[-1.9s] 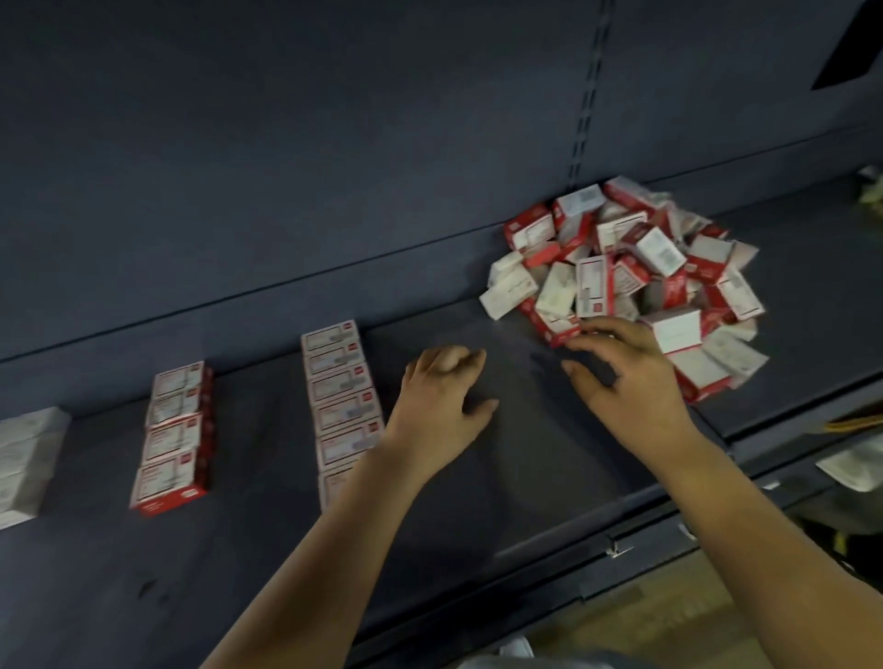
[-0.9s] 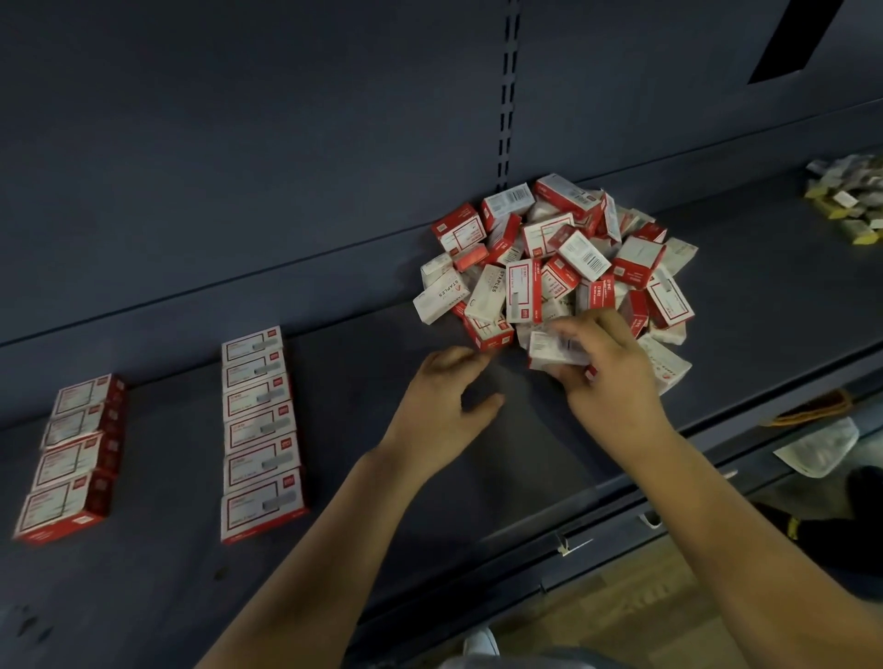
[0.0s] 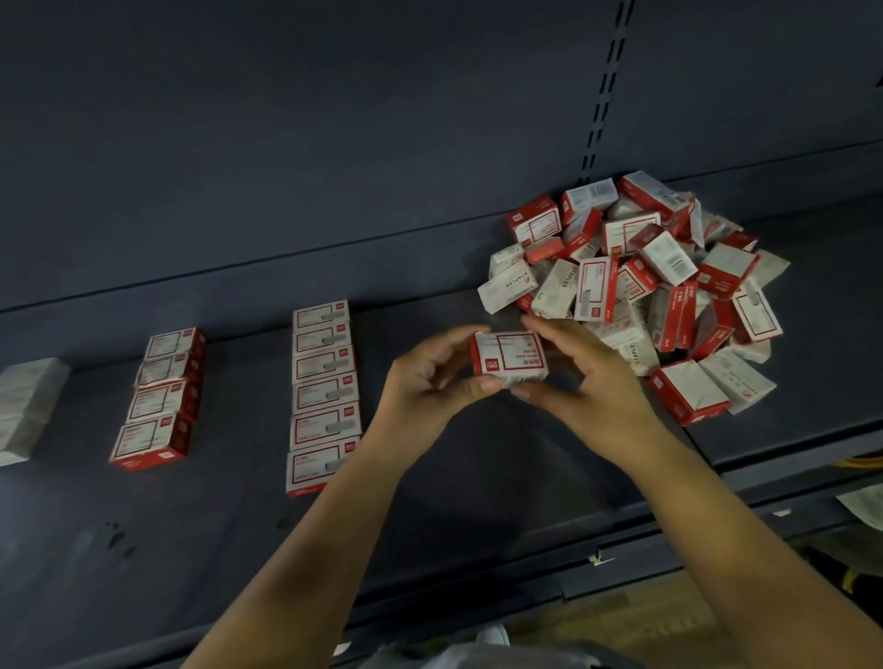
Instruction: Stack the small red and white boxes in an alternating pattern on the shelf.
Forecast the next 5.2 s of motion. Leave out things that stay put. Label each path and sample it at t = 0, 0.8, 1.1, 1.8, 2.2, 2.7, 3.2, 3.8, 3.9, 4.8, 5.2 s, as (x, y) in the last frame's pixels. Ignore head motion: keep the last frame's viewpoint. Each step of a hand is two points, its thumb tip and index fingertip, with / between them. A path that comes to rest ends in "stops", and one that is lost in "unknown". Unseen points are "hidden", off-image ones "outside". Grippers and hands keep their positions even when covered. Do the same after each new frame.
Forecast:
small red and white box: (509, 356) (320, 391) (213, 419) (161, 474) (146, 478) stops
small red and white box: (687, 390) (687, 390) (687, 390) (687, 390) (687, 390) (687, 390) (687, 390) (663, 396) (657, 395) (568, 406) (561, 415)
left hand: (500, 381)/(493, 329) (305, 402)/(308, 373) (198, 445)/(176, 421) (74, 505)/(87, 502) (86, 514)/(104, 505) (85, 451)/(121, 453) (391, 392)/(393, 399) (574, 409)/(570, 408) (575, 408)/(574, 407) (554, 429)/(550, 360) (553, 443)/(542, 377)
right hand: (508, 391)/(515, 315) (317, 420)/(321, 352) (198, 471)/(225, 395) (172, 501)/(153, 450) (186, 494)/(155, 453) (201, 456)/(211, 425) (510, 372)/(502, 354) (654, 423)/(655, 382) (647, 421)/(648, 382) (578, 377)/(577, 351) (589, 364)/(560, 370)

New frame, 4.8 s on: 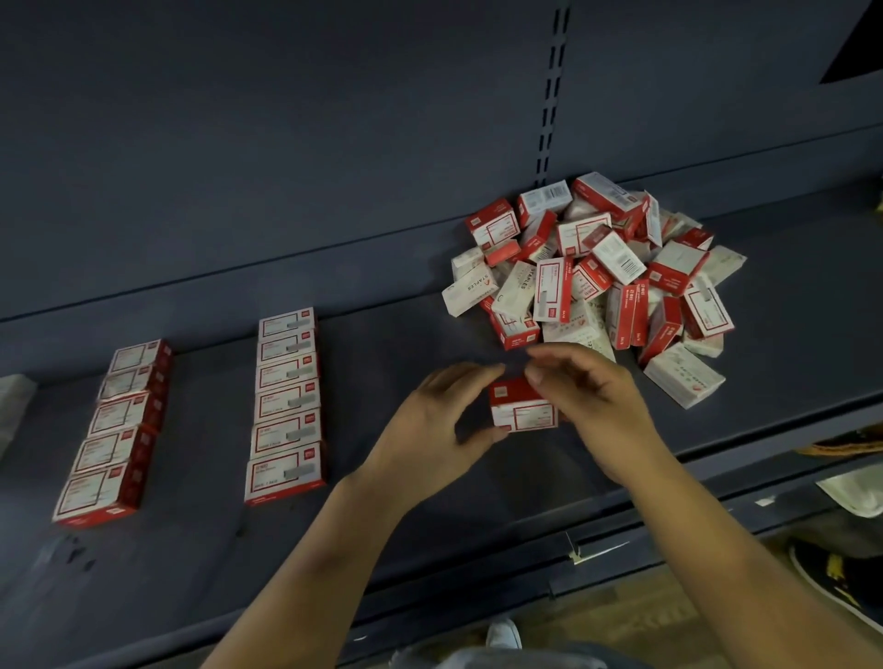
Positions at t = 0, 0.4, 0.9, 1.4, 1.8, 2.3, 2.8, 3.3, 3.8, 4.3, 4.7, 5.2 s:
small red and white box: (523, 406) (512, 416) (381, 401) (198, 467) (145, 525) (102, 533) (95, 536) stops
white paper clips box: (684, 375) (684, 375) (684, 375) (684, 375) (684, 375) (684, 375) (684, 375) (684, 375) (671, 374) (635, 391) (520, 433) (295, 447)
left hand: (506, 429)/(502, 361) (500, 443)/(490, 379) (414, 440)/(359, 404) (188, 518)/(196, 499) (20, 572)/(55, 554) (8, 575)/(53, 556) (4, 532)/(45, 519) (275, 440)/(293, 439) (522, 410)/(522, 414) (550, 416)/(551, 408) (510, 381)/(525, 364) (284, 436)/(303, 412)
right hand: (525, 378)/(523, 352) (532, 365)/(508, 371) (414, 424)/(392, 413) (155, 521)/(165, 446) (132, 564)/(127, 497) (112, 563)/(79, 507) (119, 547)/(70, 483) (379, 458)/(347, 396) (664, 400)/(651, 359) (635, 418)/(638, 388) (532, 440)/(523, 411) (306, 454)/(309, 403)

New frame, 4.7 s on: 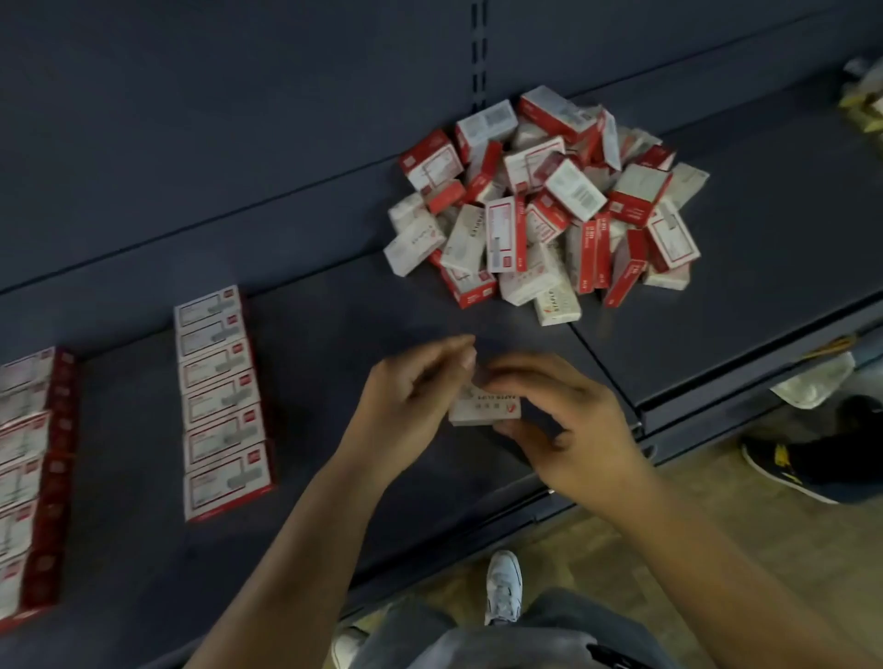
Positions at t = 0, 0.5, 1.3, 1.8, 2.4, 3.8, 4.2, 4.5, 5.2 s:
white paper clips box: (484, 404) (216, 469) outside outside outside outside stops
white staples box: (556, 301) (556, 301) (556, 301) (556, 301) (556, 301) (556, 301) (556, 301) (554, 298) (538, 354)
left hand: (467, 351)/(483, 328) (207, 455)/(227, 422) outside outside outside (223, 467)/(244, 427) (395, 409)/(400, 382) (418, 406)/(421, 384) (463, 403)/(467, 386)
right hand: (498, 410)/(485, 380) (236, 473)/(231, 412) outside outside outside (345, 447)/(340, 415) (544, 344)/(577, 293) (538, 314)/(576, 299) (548, 390)/(564, 368)

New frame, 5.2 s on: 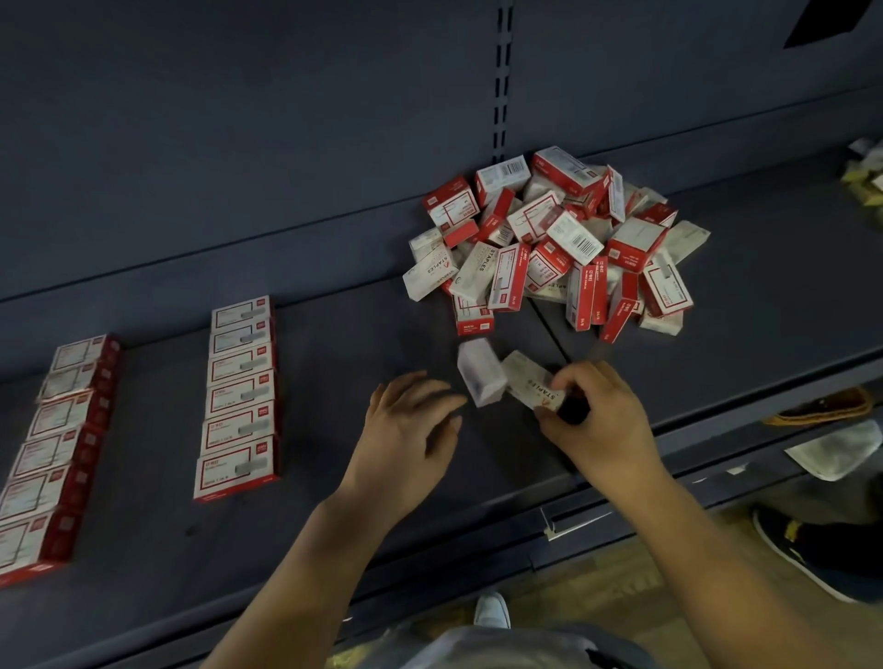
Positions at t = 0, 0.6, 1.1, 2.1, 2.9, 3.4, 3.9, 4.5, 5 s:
white staples box: (531, 381) (479, 361) (461, 361) (273, 448) outside outside outside outside outside
left hand: (455, 417)/(462, 404) (429, 348)/(446, 335) (444, 369)/(440, 355) (275, 482)/(251, 408) outside outside outside outside (58, 483)/(91, 461)
right hand: (539, 416)/(554, 396) (500, 387)/(520, 363) (498, 364)/(498, 348) (296, 458)/(295, 395) outside outside outside outside (246, 432)/(260, 390)

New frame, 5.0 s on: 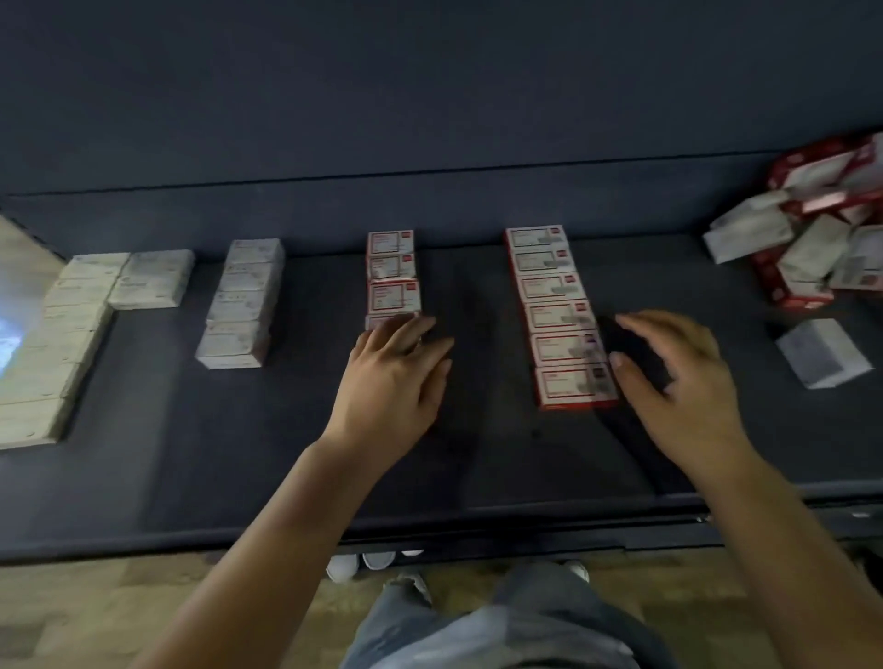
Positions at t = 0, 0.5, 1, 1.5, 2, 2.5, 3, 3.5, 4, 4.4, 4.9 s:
white paper clips box: (824, 353) (819, 352) (824, 352) (869, 360) (804, 387) (639, 372) (330, 375) (242, 391) (246, 378) (234, 370) (234, 370)
left hand: (441, 360)/(441, 347) (645, 345)/(632, 336) (748, 361)/(727, 351) (853, 376)/(870, 327) (863, 366)/(823, 322) (661, 409)/(658, 333) (313, 405)/(313, 342) (209, 412)/(229, 385) (217, 401)/(229, 357) (359, 389)/(369, 343) (626, 360)/(628, 328)
right hand: (615, 355)/(617, 317) (835, 361)/(828, 329) (871, 346)/(851, 326) outside (872, 417)/(849, 341) (668, 407)/(666, 328) (342, 406)/(345, 333) (313, 396)/(298, 343) (338, 389)/(322, 341) (444, 390)/(438, 339) (706, 383)/(724, 335)

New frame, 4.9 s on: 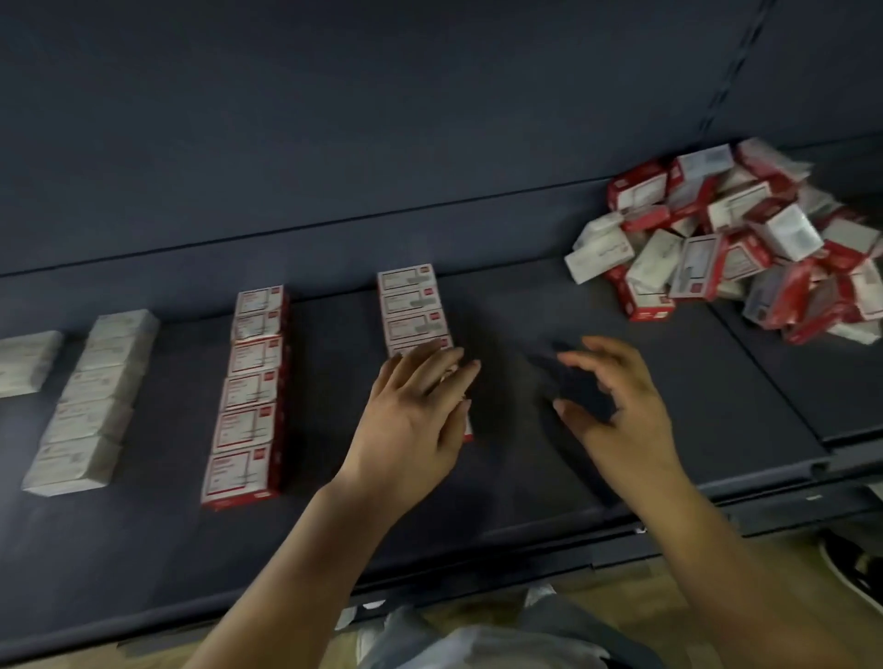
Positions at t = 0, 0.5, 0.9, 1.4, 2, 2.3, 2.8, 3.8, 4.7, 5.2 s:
red and white staples box: (698, 266) (698, 266) (699, 267) (684, 335) (629, 407) (546, 369) (494, 306) (474, 271) (481, 271) (481, 271)
left hand: (459, 396)/(466, 363) (586, 374)/(578, 353) (599, 371)/(587, 352) (611, 389)/(596, 363) (618, 436)/(586, 373) (547, 386)/(502, 362) (467, 315)/(454, 299) (462, 271)/(441, 280) (548, 323)/(536, 302) (559, 341)/(551, 318)
right hand: (554, 405)/(555, 359) (667, 341)/(687, 319) (692, 295)/(707, 289) (705, 338)/(695, 344) (636, 378)/(628, 388) (601, 376)/(584, 363) (583, 371)/(568, 361) (605, 371)/(585, 363) (617, 269)/(672, 247) (621, 258)/(675, 248)

